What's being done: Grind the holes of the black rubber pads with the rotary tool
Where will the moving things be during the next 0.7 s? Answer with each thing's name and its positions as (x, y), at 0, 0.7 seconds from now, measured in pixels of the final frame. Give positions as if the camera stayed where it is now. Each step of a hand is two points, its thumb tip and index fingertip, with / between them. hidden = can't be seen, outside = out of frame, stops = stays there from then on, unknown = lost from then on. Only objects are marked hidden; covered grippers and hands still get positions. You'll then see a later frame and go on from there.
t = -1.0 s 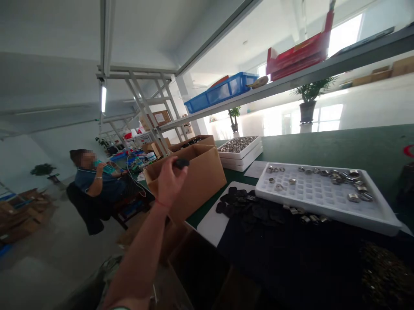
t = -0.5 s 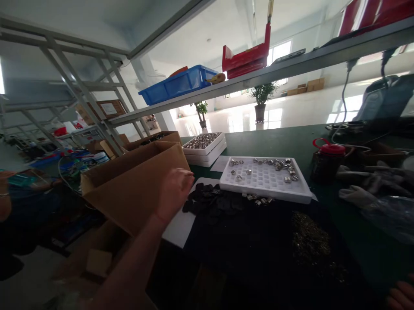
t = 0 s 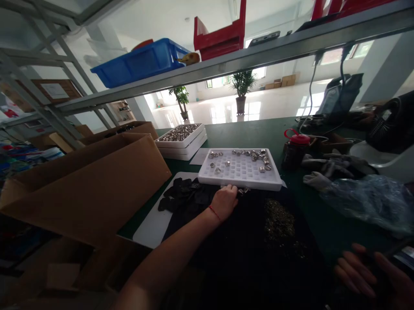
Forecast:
left hand: (240, 200)/(239, 196) (266, 288)/(262, 255)

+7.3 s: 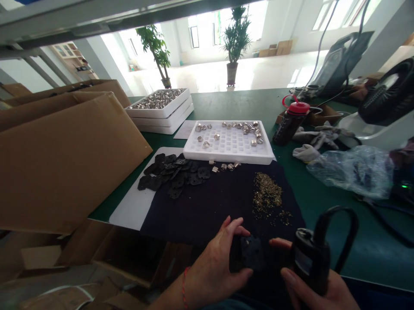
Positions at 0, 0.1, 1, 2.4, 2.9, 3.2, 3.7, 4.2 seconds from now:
black electric rotary tool: hidden (351, 264) (399, 227) hidden hidden hidden (322, 245) (332, 243)

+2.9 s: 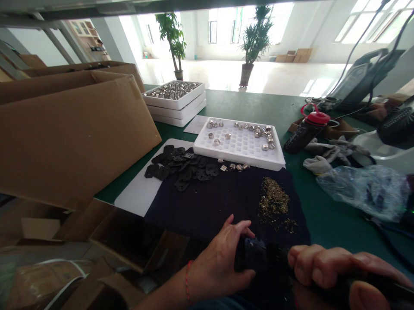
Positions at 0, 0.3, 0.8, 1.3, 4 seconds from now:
black electric rotary tool: hidden hidden (351, 258) (359, 257) (347, 290)

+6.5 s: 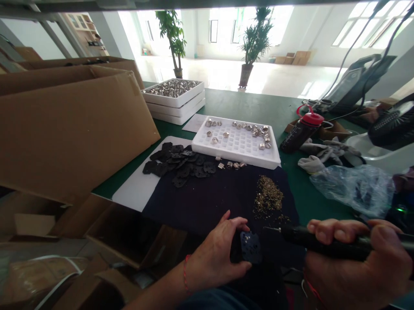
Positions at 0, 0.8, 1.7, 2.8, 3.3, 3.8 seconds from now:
black electric rotary tool: (353, 245) (332, 251) (309, 216) hidden hidden (353, 257)
black square pad with holes: (250, 247) (250, 247) (250, 248) outside hidden hidden
left hand: (246, 266)/(248, 223) (248, 268)/(249, 224) (249, 268)/(250, 225) outside (195, 151)/(199, 151) (225, 188)/(233, 183)
right hand: (364, 229)/(368, 233) (329, 229)/(331, 230) (258, 198)/(271, 207) unknown

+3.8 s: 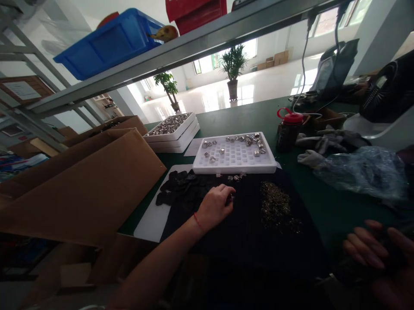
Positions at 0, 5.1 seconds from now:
left hand: (230, 203)/(237, 197) (269, 285)/(257, 231)

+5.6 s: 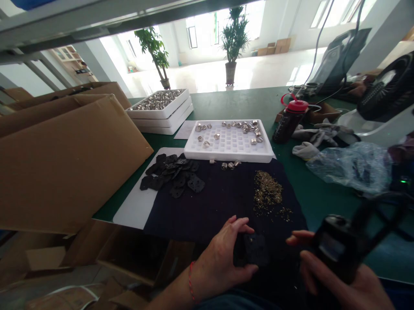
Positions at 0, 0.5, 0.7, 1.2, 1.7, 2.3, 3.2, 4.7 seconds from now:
black electric rotary tool: (331, 254) (382, 228) (372, 218) (370, 220) (353, 246) (341, 245) (339, 247) (339, 249)
left hand: (251, 268)/(250, 221) (248, 266)/(249, 223) (248, 266)/(250, 223) (250, 266)/(251, 224) (253, 268)/(255, 226) (256, 271)/(257, 233) (257, 272)/(257, 233) (257, 271)/(259, 236)
right hand: (308, 249)/(303, 237) (361, 201)/(373, 199) (346, 193)/(356, 193) (340, 194)/(349, 194) (352, 215)/(355, 214) (341, 221)/(334, 216) (347, 226)/(342, 221) (350, 232)/(342, 224)

